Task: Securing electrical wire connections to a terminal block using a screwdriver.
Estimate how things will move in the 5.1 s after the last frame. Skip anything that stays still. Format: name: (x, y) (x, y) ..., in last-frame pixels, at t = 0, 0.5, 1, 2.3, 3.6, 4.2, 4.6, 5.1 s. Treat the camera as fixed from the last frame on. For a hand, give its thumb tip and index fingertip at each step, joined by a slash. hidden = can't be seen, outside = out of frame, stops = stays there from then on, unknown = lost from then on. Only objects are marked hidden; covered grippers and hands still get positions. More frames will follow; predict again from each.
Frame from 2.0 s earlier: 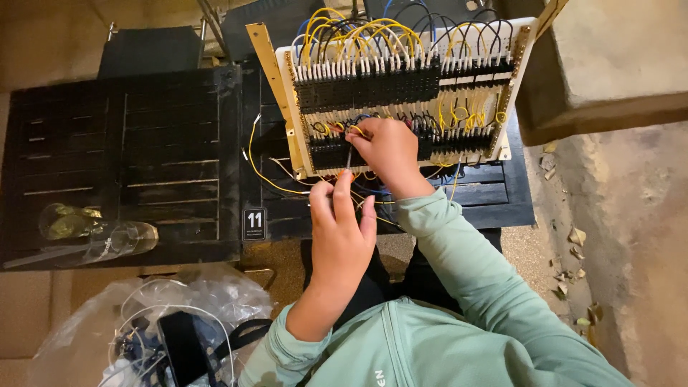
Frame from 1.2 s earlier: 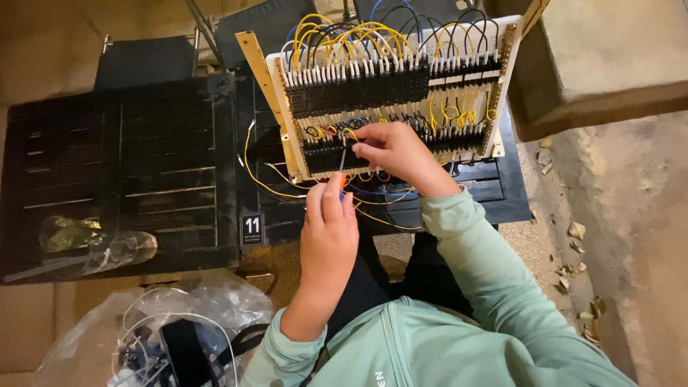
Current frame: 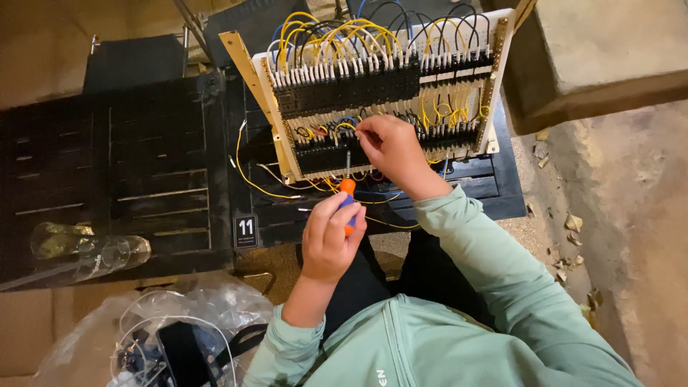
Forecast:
left hand: (362, 206)/(358, 202) (376, 201)/(370, 193) (374, 202)/(371, 197) (373, 194)/(364, 181) (375, 199)/(350, 170) (376, 199)/(349, 171) (373, 198)/(344, 170) (377, 200)/(344, 168)

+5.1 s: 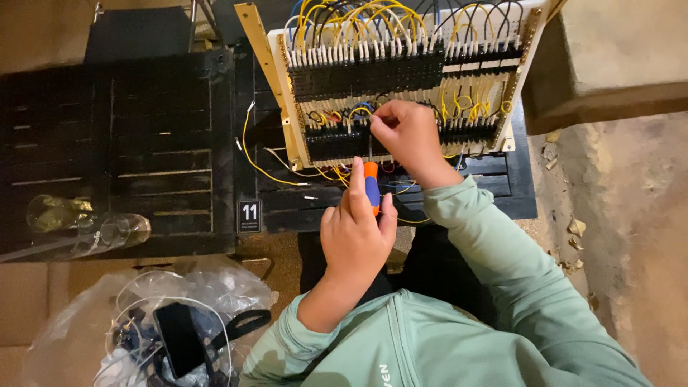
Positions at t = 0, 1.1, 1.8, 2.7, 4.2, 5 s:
left hand: (390, 193)/(358, 158) (388, 191)/(357, 163) (389, 199)/(365, 162) (389, 196)/(363, 162) (380, 190)/(362, 172) (385, 178)/(374, 154)

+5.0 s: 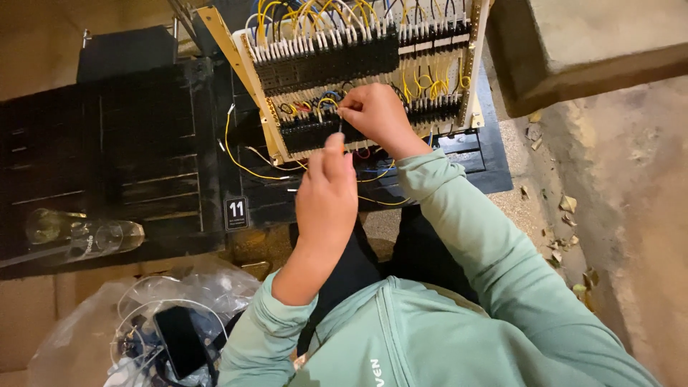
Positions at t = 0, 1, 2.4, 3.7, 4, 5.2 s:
orange and blue screwdriver: (342, 148) (342, 149) (322, 204) (299, 153) (301, 156) (303, 157)
black wire with white ferrules: hidden hidden (397, 149) (319, 111) (358, 76) (360, 76)
left hand: (350, 155)/(336, 132) (359, 163)/(368, 135) (316, 226)/(299, 225) (307, 176)/(311, 167) (319, 176)/(312, 160) (320, 175)/(303, 156)
right hand: (345, 112)/(343, 110) (343, 113)/(341, 109) (400, 146)/(396, 142) (320, 111)/(326, 113) (303, 113)/(306, 111) (316, 118)/(318, 111)

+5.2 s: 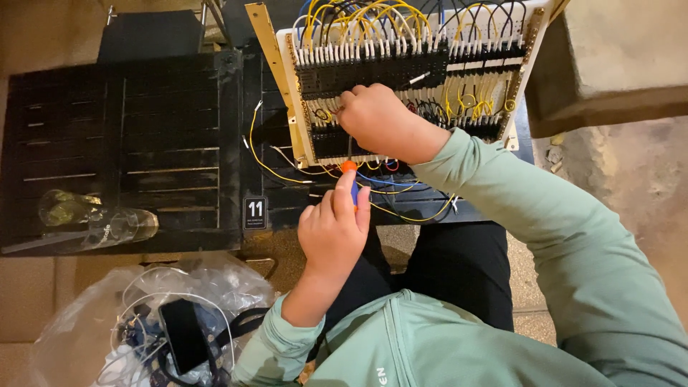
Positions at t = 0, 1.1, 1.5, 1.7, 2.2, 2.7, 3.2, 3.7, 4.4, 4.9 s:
black wire with white ferrules: (404, 86) (405, 92) (404, 91) (407, 95) (406, 94) (406, 96) (409, 102) stops
left hand: (365, 190)/(350, 168) (362, 194)/(340, 164) (361, 194)/(334, 161) (360, 196)/(333, 161) (360, 196)/(335, 161) (363, 191)/(333, 157) (356, 188)/(346, 160) (356, 188)/(364, 164) (346, 172)/(337, 156) (352, 180)/(351, 157)

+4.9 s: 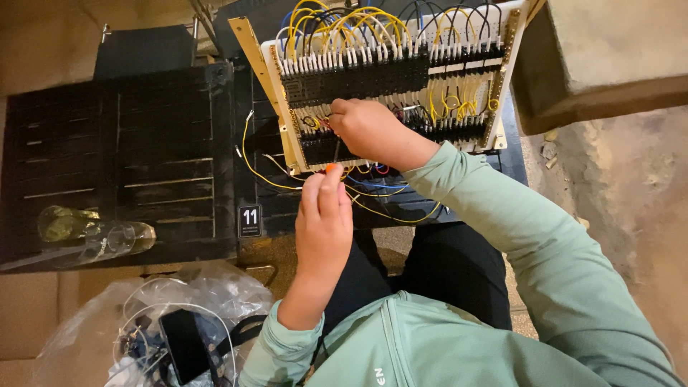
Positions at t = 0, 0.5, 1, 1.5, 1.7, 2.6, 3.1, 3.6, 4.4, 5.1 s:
orange and blue screwdriver: (332, 170) (341, 171) (375, 155) (371, 160) (382, 164) stops
black wire with white ferrules: (397, 110) (366, 107) (384, 112) (389, 119) (390, 120) (377, 123) (382, 125) (384, 120) (382, 116) (374, 109)
left hand: (342, 187)/(340, 164) (352, 192)/(353, 181) (381, 184)/(382, 184) (376, 189)/(375, 186) (381, 192)/(382, 189) (397, 187)/(396, 173) (395, 196)/(402, 169) (415, 194)/(396, 166) (396, 195)/(382, 169) (400, 193)/(380, 165)
right hand: (335, 130)/(347, 129) (387, 111)/(383, 113) (397, 128)/(391, 120) (402, 136)/(399, 127) (398, 134)/(395, 127) (389, 130)/(385, 122) (389, 132)/(387, 126) (391, 127)/(386, 122) (395, 119)/(387, 121) (387, 121)/(382, 117)

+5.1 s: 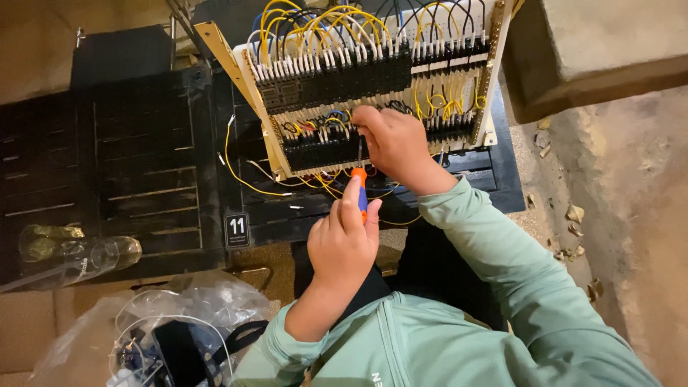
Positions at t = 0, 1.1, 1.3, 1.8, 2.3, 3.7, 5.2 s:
orange and blue screwdriver: (359, 176) (363, 170) (362, 169) (363, 170) (368, 173) (296, 281) (331, 247)
black wire with white ferrules: (299, 207) (299, 207) (299, 207) (299, 207) (299, 207) (292, 207) (334, 189)
left hand: (376, 201)/(353, 174) (379, 184)/(381, 157) (380, 183)/(370, 152) (391, 186)/(404, 162) (386, 183)/(398, 152) (272, 262)/(270, 251) (324, 221)/(307, 191)
right hand: (362, 123)/(356, 120) (363, 132)/(360, 126) (363, 132)/(359, 125) (366, 131)/(361, 124) (366, 131)/(361, 124) (296, 215)/(291, 201) (349, 194)/(342, 187)

